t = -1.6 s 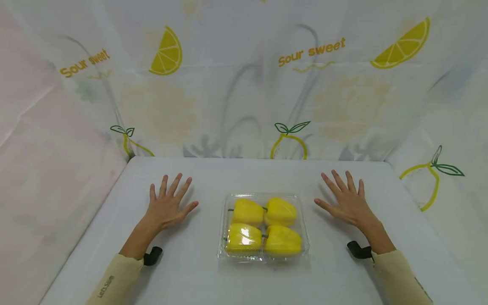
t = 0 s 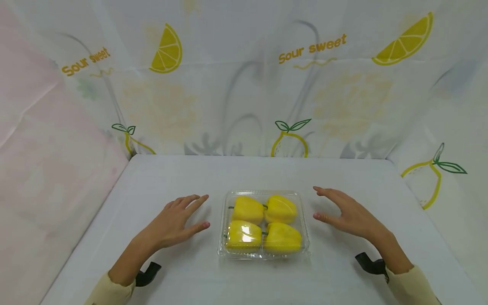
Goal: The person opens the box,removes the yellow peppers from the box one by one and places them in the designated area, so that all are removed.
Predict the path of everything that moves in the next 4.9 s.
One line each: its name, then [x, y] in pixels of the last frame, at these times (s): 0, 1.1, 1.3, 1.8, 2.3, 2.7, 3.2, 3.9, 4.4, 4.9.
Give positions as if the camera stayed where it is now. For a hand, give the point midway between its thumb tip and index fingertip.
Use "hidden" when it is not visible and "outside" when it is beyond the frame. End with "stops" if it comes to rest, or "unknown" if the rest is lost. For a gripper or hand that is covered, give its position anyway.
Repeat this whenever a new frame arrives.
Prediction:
left hand: [204, 211] [211, 225] [212, 226] [215, 231] [217, 238] stops
right hand: [312, 203] [306, 221] [305, 225] [303, 232] [301, 235] stops

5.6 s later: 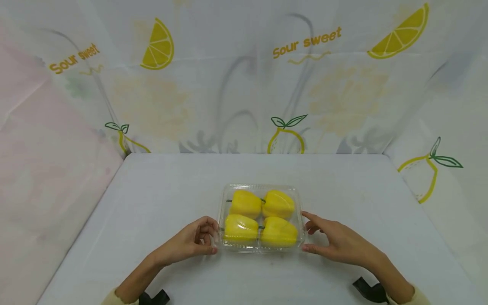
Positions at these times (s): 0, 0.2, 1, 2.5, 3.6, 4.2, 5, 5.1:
clear plastic clamshell box: [261, 219] [260, 219] [260, 219] [260, 218] [261, 216] [261, 207] [261, 203] [261, 203]
right hand: [297, 231] [299, 236] [302, 256] [301, 248] [311, 198] [305, 159] [292, 166] [290, 168]

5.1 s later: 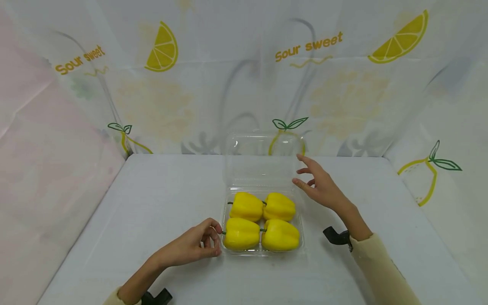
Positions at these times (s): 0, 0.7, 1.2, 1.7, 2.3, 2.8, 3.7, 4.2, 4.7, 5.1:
right hand: [291, 169] [287, 174] [287, 178] [286, 181] [291, 183] [289, 192] [284, 213] [281, 225] [277, 230] [275, 233]

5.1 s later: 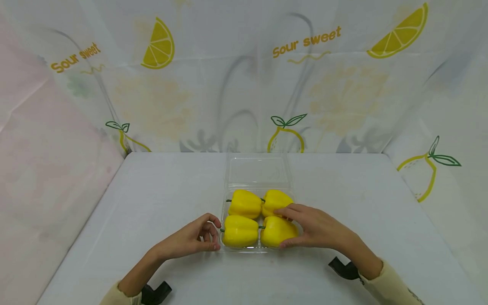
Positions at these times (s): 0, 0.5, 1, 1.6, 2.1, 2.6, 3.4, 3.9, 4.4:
yellow bell pepper: [279, 231] [279, 231] [279, 231] [280, 231] [282, 228] [288, 220] [307, 199] [314, 194] [315, 194]
right hand: [273, 231] [273, 232] [273, 233] [276, 231] [279, 228] [286, 220] [307, 199] [314, 192] [315, 190]

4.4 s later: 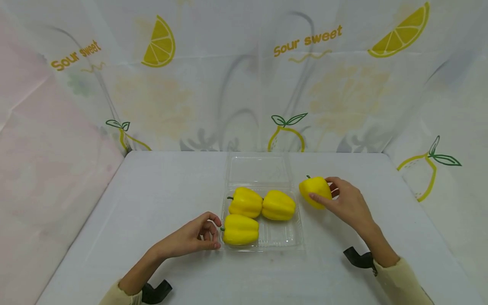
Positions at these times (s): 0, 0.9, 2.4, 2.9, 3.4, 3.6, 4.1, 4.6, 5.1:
right hand: [315, 190] [316, 193] [297, 196] [288, 202] [277, 208] [275, 210] [267, 214] [258, 218] [250, 224]

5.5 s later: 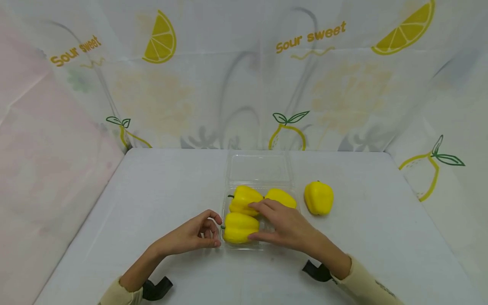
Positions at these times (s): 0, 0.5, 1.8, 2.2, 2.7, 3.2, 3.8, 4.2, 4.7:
yellow bell pepper: [241, 228] [241, 228] [241, 227] [241, 227] [242, 223] [246, 224] [259, 216] [275, 208] [290, 202]
right hand: [244, 224] [237, 227] [235, 231] [236, 230] [237, 226] [242, 226] [257, 220] [272, 212] [290, 203]

